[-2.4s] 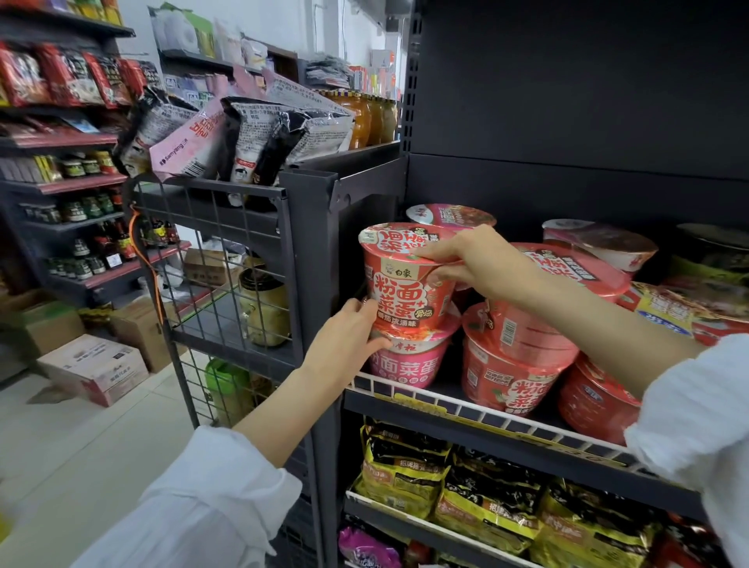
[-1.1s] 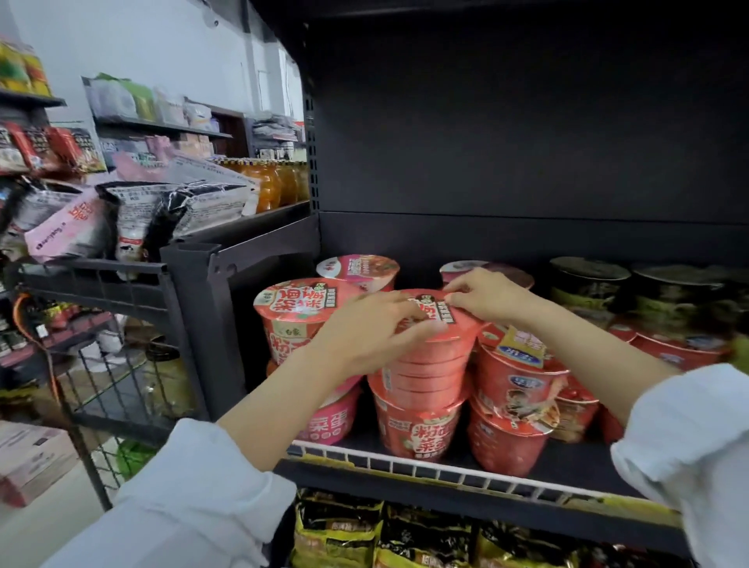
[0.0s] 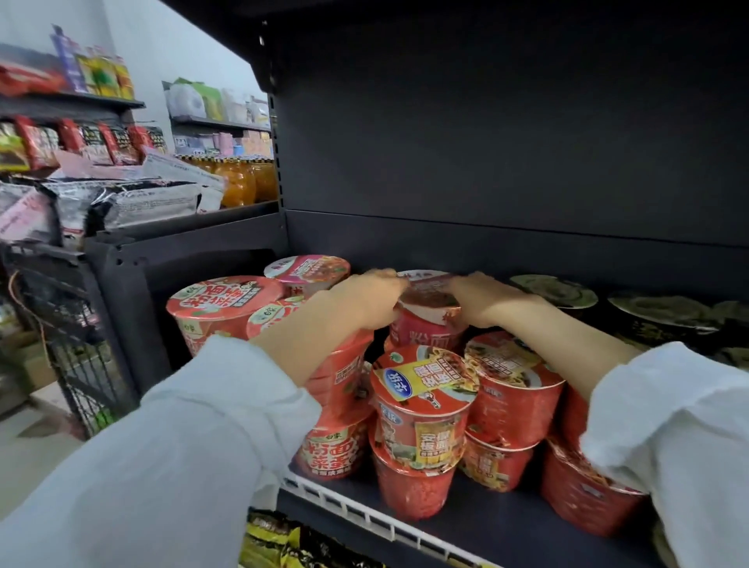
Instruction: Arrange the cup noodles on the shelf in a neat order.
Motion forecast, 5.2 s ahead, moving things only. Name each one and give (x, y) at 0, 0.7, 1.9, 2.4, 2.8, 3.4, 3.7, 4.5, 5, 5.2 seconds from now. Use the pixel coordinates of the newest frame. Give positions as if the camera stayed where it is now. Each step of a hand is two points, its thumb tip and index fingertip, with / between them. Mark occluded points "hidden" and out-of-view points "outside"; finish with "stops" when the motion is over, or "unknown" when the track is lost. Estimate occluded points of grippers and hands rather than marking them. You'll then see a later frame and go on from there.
large red noodle bowl: (328, 363) (328, 363) (328, 363) (328, 363) (328, 363) (311, 360) (323, 362) (312, 368) (308, 365) (308, 361)
large red noodle bowl: (332, 445) (332, 445) (332, 445) (332, 445) (332, 445) (332, 445) (332, 445) (327, 445) (316, 447) (321, 444)
pink noodle bowl: (427, 309) (396, 305) (395, 300) (394, 301) (380, 302) (388, 289) stops
left hand: (398, 307)/(407, 286) (365, 298)/(363, 291) (366, 291)/(374, 283) (356, 290)/(369, 292) (327, 288)/(335, 293) (225, 340)/(230, 333) (255, 410)/(283, 397) (299, 443)/(277, 385) (282, 432)/(261, 419) (260, 415)/(277, 411)
right hand: (454, 321)/(442, 299) (410, 308)/(412, 280) (401, 325)/(408, 297) (393, 300)/(410, 287) (381, 296)/(379, 272) (295, 368)/(311, 343) (314, 373)/(320, 336) (253, 374)/(298, 325) (303, 371)/(292, 342) (270, 374)/(282, 331)

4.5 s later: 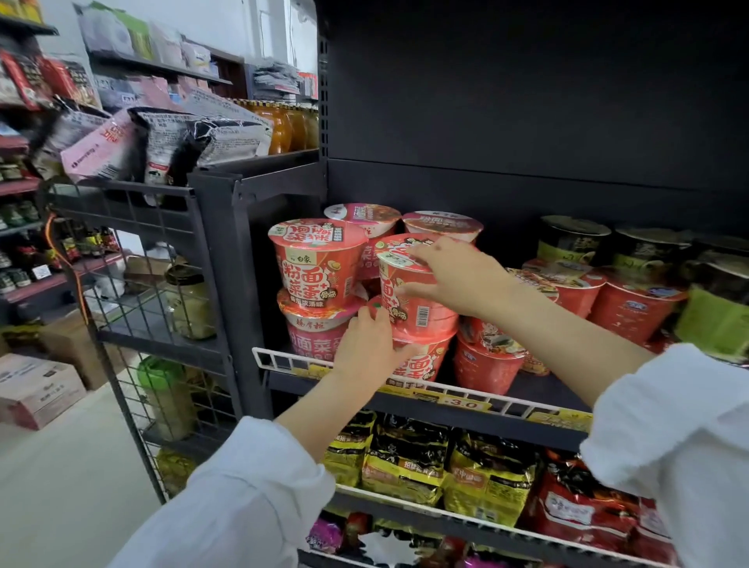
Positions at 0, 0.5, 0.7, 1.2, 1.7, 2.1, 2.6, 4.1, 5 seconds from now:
large red noodle bowl: (419, 286) (419, 283) (414, 282) (414, 283) (415, 281) (415, 280) (417, 279) (418, 262) (418, 262)
small red noodle cup: (571, 287) (571, 287) (571, 287) (571, 287) (571, 287) (571, 287) (571, 287) (571, 287) (560, 297)
small red noodle cup: (543, 354) (543, 354) (543, 354) (543, 354) hidden hidden hidden (539, 352) (525, 350)
left hand: (423, 342)/(382, 305) (404, 337)/(378, 331) (375, 329)/(383, 327) (380, 329)/(370, 332) (392, 325)/(380, 321) (384, 330)/(386, 316) (411, 304)/(410, 296) (536, 362)/(543, 351) (590, 287)/(560, 262)
right hand: (397, 285)/(414, 249) (438, 280)/(420, 260) (406, 286)/(400, 254) (424, 282)/(405, 253) (421, 286)/(409, 249) (421, 288)/(407, 247) (445, 293)/(441, 246) (556, 342)/(568, 321) (537, 328)/(562, 322)

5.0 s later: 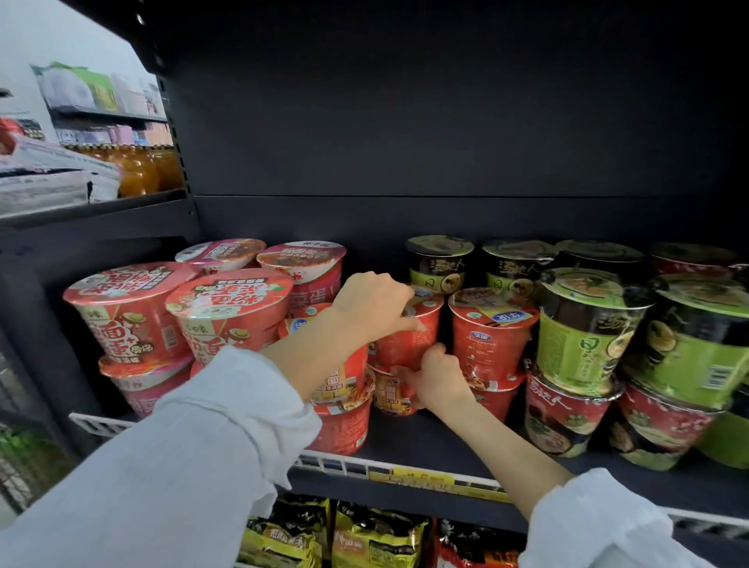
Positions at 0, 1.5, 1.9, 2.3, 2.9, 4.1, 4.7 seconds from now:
small red noodle cup: (407, 331) (383, 293) stops
small red noodle cup: (396, 390) (378, 344) stops
left hand: (427, 319)/(404, 292) (387, 283)/(383, 268) (373, 285)/(394, 269) (384, 286)/(380, 281) (363, 280)/(392, 275) (379, 287)/(391, 273) (385, 285)/(393, 268)
right hand: (391, 367)/(428, 356) (398, 374)/(395, 359) (404, 327)/(393, 326) (402, 341)/(391, 323) (390, 325)/(391, 326) (412, 339)/(400, 336) (419, 360)/(413, 339)

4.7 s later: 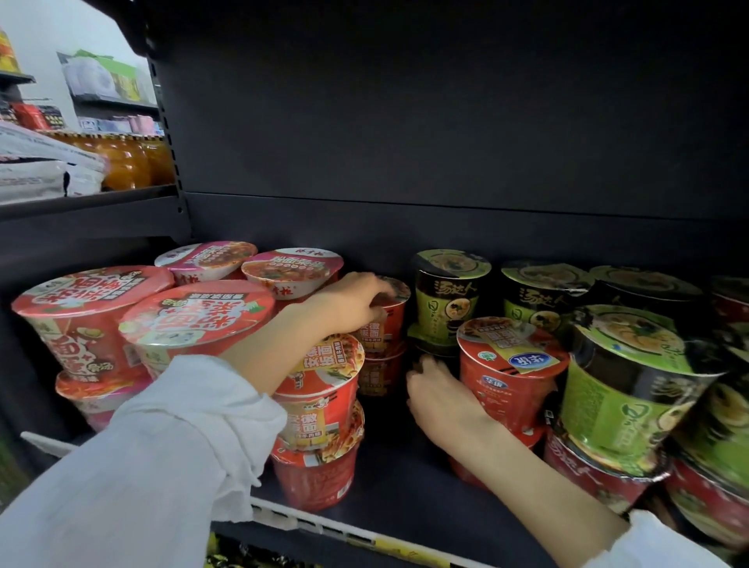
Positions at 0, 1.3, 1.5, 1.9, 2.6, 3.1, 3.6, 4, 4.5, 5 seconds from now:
small red noodle cup: (318, 392) (318, 392) (318, 392) (318, 392) (318, 392) (318, 392) (318, 392) (318, 392) (318, 392) (303, 395)
small red noodle cup: (382, 316) (325, 299) stops
green and black noodle cup: (448, 295) (449, 294) (449, 297) (444, 297) (442, 298) (443, 296) (440, 298) (438, 297) (437, 296) (418, 307)
green and black noodle cup: (433, 351) (417, 378) (416, 380) (413, 380) (414, 379) (411, 379) (408, 376) (410, 375) (409, 374) (398, 386)
left hand: (384, 307)/(396, 287) (422, 270)/(439, 261) (425, 269)/(434, 266) (427, 276)/(441, 264) (431, 274)/(450, 260) (430, 273)/(450, 261) (420, 274)/(443, 258) (414, 271)/(438, 257) (416, 275)/(427, 252) (355, 337)/(354, 326)
right hand: (418, 397)/(413, 370) (428, 378)/(430, 373) (428, 360)/(421, 335) (428, 369)/(417, 341) (433, 364)/(433, 360) (433, 369)/(436, 375) (434, 392)/(436, 345) (434, 387)/(427, 352) (421, 387)/(419, 353) (300, 483)/(331, 391)

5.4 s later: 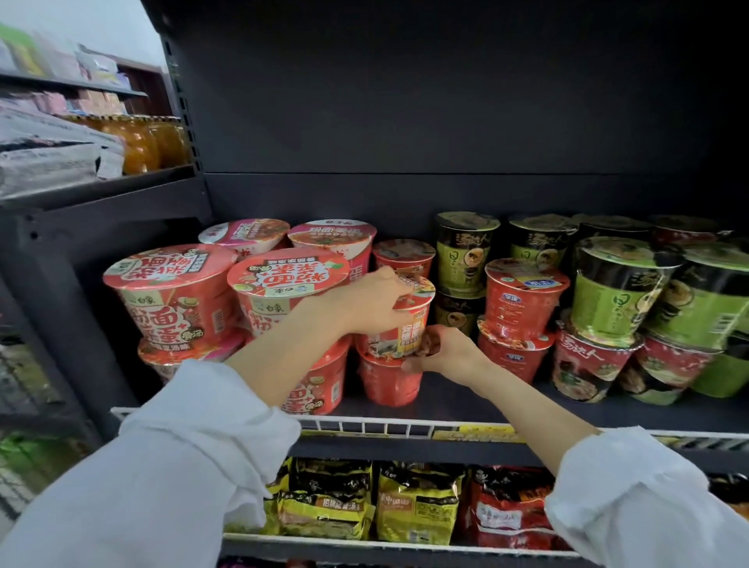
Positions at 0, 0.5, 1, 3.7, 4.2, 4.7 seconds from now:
small red noodle cup: (398, 319) (398, 305) (407, 308) hidden hidden (406, 301)
small red noodle cup: (391, 377) (393, 360) (399, 368) (404, 362) stops
right hand: (397, 370)/(405, 341) (397, 358)/(409, 317) (422, 355)/(432, 334) (422, 349)/(429, 347) (402, 353)/(422, 311) (402, 349)/(413, 312)

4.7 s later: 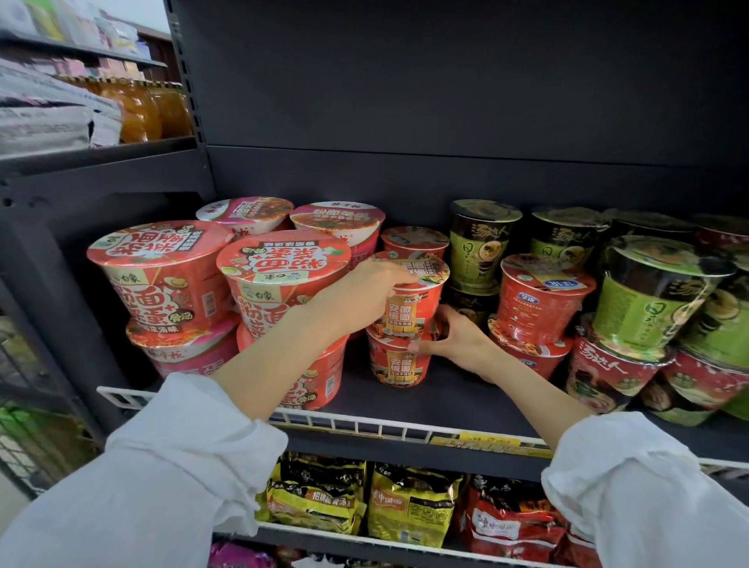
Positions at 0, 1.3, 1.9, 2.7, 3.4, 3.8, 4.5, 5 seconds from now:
small red noodle cup: (542, 297) (526, 303) (507, 305) (516, 306) (520, 312) (520, 308) (510, 306) (510, 303)
small red noodle cup: (532, 356) (518, 367) (503, 375) (504, 373) (507, 379) (508, 375) (499, 374) (497, 374)
left hand: (391, 287)/(412, 277) (500, 347)/(499, 330) (516, 375)/(476, 332) (475, 357)/(493, 346) (508, 359)/(483, 335) (474, 392)/(485, 373) (479, 350)/(490, 331) (492, 381)/(476, 353)
right hand: (404, 346)/(419, 306) (529, 296)/(519, 272) (504, 313)/(505, 266) (529, 309)/(519, 275) (522, 315)/(533, 281) (524, 322)/(532, 289) (525, 305)/(532, 286) (525, 307)/(532, 288)

